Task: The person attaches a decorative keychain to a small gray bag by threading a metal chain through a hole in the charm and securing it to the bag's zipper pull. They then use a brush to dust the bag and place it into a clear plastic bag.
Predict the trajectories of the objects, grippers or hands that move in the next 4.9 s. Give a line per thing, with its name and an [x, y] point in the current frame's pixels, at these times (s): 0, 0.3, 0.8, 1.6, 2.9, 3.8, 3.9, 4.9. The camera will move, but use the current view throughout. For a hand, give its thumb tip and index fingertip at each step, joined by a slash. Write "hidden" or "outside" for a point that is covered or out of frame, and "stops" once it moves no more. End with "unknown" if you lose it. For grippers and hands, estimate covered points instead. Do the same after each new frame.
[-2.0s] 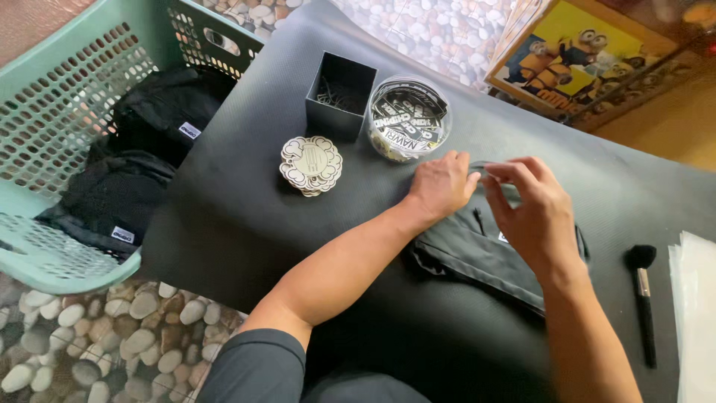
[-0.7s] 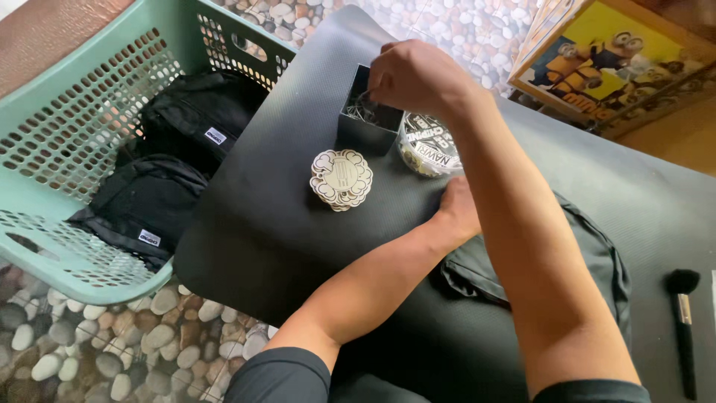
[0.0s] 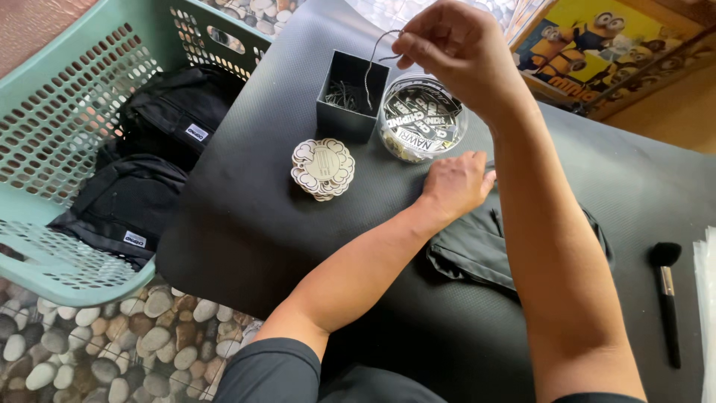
small gray zippered bag: [517, 241] [518, 234] [520, 237] [525, 248] [526, 244] [549, 249] stops
skull-and-crossbones hang tag: [323, 166] [323, 166] [323, 166] [322, 167] [418, 166] [526, 158] stops
thin tag fastener string: [373, 58] [426, 72] [448, 139] [472, 215] [472, 215] [472, 215] [473, 212] [540, 180]
left hand: [493, 177]/[477, 169] [494, 175]/[475, 170] [487, 171]/[473, 169] [500, 180]/[477, 170] [494, 189]/[478, 164] [510, 158]/[503, 157] [510, 156]/[503, 155] [508, 150]/[503, 154]
right hand: [399, 41]/[407, 42] [449, 44]/[453, 51] [565, 183]/[565, 186] [334, 201]/[327, 157] [443, 156]/[431, 143] [524, 214]/[542, 218] [486, 253]/[501, 236] [585, 196]/[588, 179]

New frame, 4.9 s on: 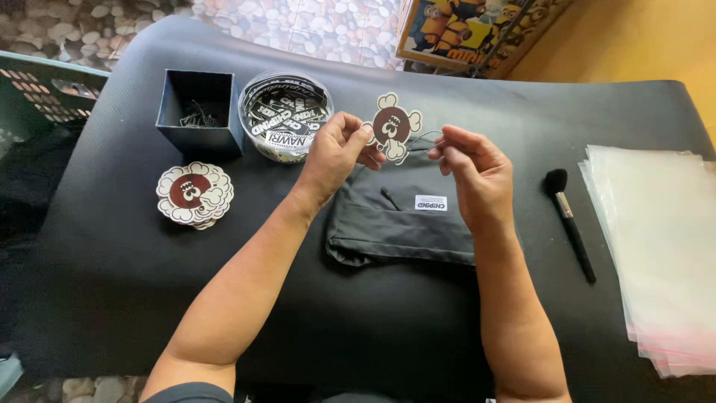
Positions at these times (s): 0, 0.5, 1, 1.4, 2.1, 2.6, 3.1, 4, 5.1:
skull-and-crossbones hang tag: [392, 127] [394, 127] [398, 134] [400, 138] [401, 140] stops
thin tag fastener string: [416, 146] [411, 152] [406, 162] hidden hidden hidden hidden hidden hidden
left hand: [369, 125]/[369, 131] [372, 128]/[370, 133] [378, 135]/[377, 140] [385, 138]/[378, 145] [387, 139]/[381, 147] [390, 144]/[384, 151] stops
right hand: [448, 149]/[446, 132] [429, 152]/[432, 141] [407, 160]/[408, 158] [413, 159]/[412, 159] [407, 163]/[406, 164] [404, 163]/[404, 163] stops

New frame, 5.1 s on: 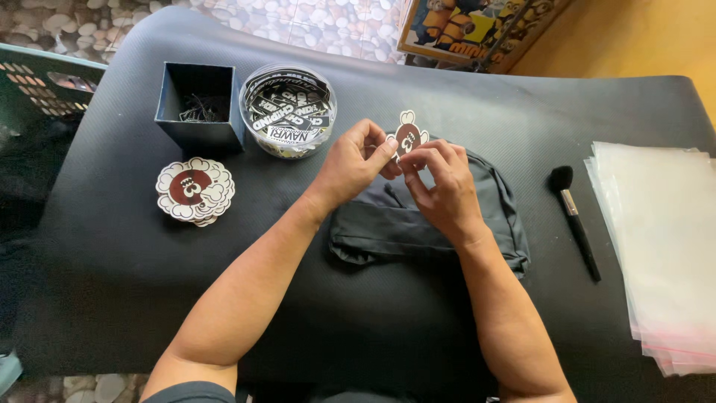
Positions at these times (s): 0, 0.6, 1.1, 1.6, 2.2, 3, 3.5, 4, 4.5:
left hand: [396, 143]/[390, 148] [401, 161]/[395, 147] [402, 156]/[396, 142] [399, 150]/[400, 146] [400, 150]/[400, 147] [399, 155]/[399, 152] [399, 159]/[398, 150] [400, 146]/[401, 150] [400, 145]/[400, 151]

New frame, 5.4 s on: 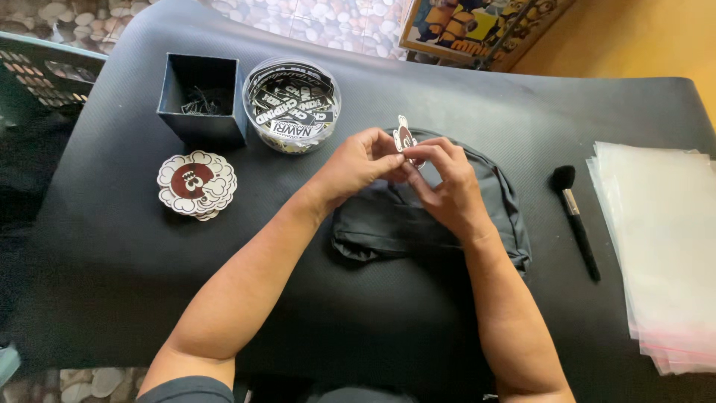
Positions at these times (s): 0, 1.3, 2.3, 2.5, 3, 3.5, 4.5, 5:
skull-and-crossbones hang tag: [405, 141] [379, 180] [369, 190] stops
left hand: [409, 159]/[404, 151] [369, 198]/[360, 198] [338, 255]/[336, 239] [346, 252]/[345, 232] [349, 228]/[339, 230] [347, 238]/[348, 238] [346, 226]/[354, 225] [339, 222]/[344, 215]
right hand: [404, 165]/[405, 153] [379, 209]/[385, 192] [370, 213]/[374, 208] [371, 221]/[375, 215] [367, 232]/[369, 222] [366, 227]/[372, 221] [366, 226]/[372, 220] [367, 221]/[368, 214]

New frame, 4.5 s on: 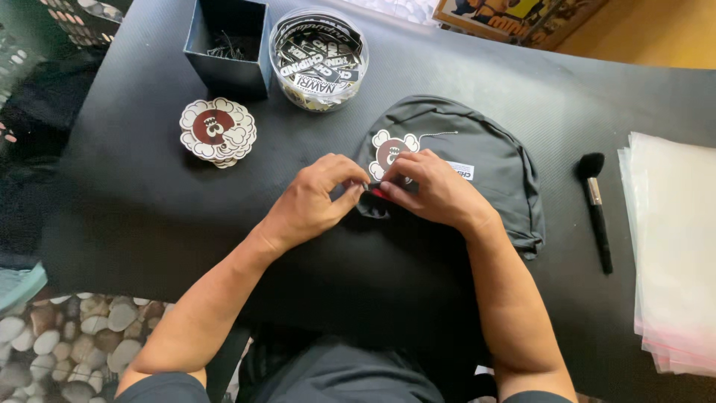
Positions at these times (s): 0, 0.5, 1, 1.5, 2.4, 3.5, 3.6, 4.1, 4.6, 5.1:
left hand: [361, 187]/[369, 186] [354, 184]/[360, 177] [352, 190]/[358, 186] [344, 191]/[353, 186] [345, 193]/[348, 187] [339, 187]/[345, 182] [339, 187]/[345, 181] [338, 188]/[345, 184] stops
right hand: [381, 191]/[387, 186] [383, 185]/[385, 179] [380, 187]/[378, 182] [376, 188]/[376, 183] [362, 192]/[358, 178] [364, 180]/[365, 174] [367, 180]/[366, 178] [362, 185]/[362, 186] stops

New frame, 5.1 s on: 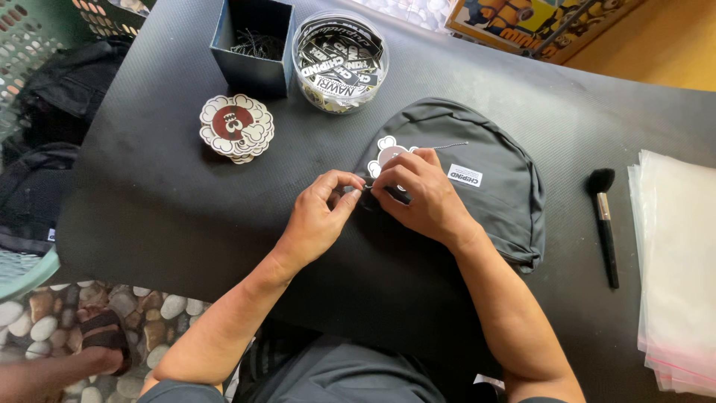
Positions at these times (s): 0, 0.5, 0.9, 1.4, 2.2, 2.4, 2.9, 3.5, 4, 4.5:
thin tag fastener string: [433, 148] [433, 148] [434, 149] [384, 187] [394, 182] [393, 184] [399, 181] [394, 188] [411, 161] [419, 154]
left hand: [356, 193]/[361, 190] [359, 196]/[362, 193] [359, 198]/[365, 194] [360, 196]/[368, 192] [370, 177]/[384, 175] [378, 181]/[391, 180] [376, 172]/[395, 170] [398, 156]/[421, 142] [406, 157]/[423, 148] [428, 146]/[442, 132]
right hand: [374, 189]/[378, 186] [371, 188]/[376, 184] [373, 190]/[377, 187] [417, 165]/[414, 156] [430, 184]/[437, 168] [429, 184]/[437, 174] [436, 194]/[438, 184] [429, 181]/[423, 165] [431, 168]/[424, 163] [422, 168]/[421, 159]

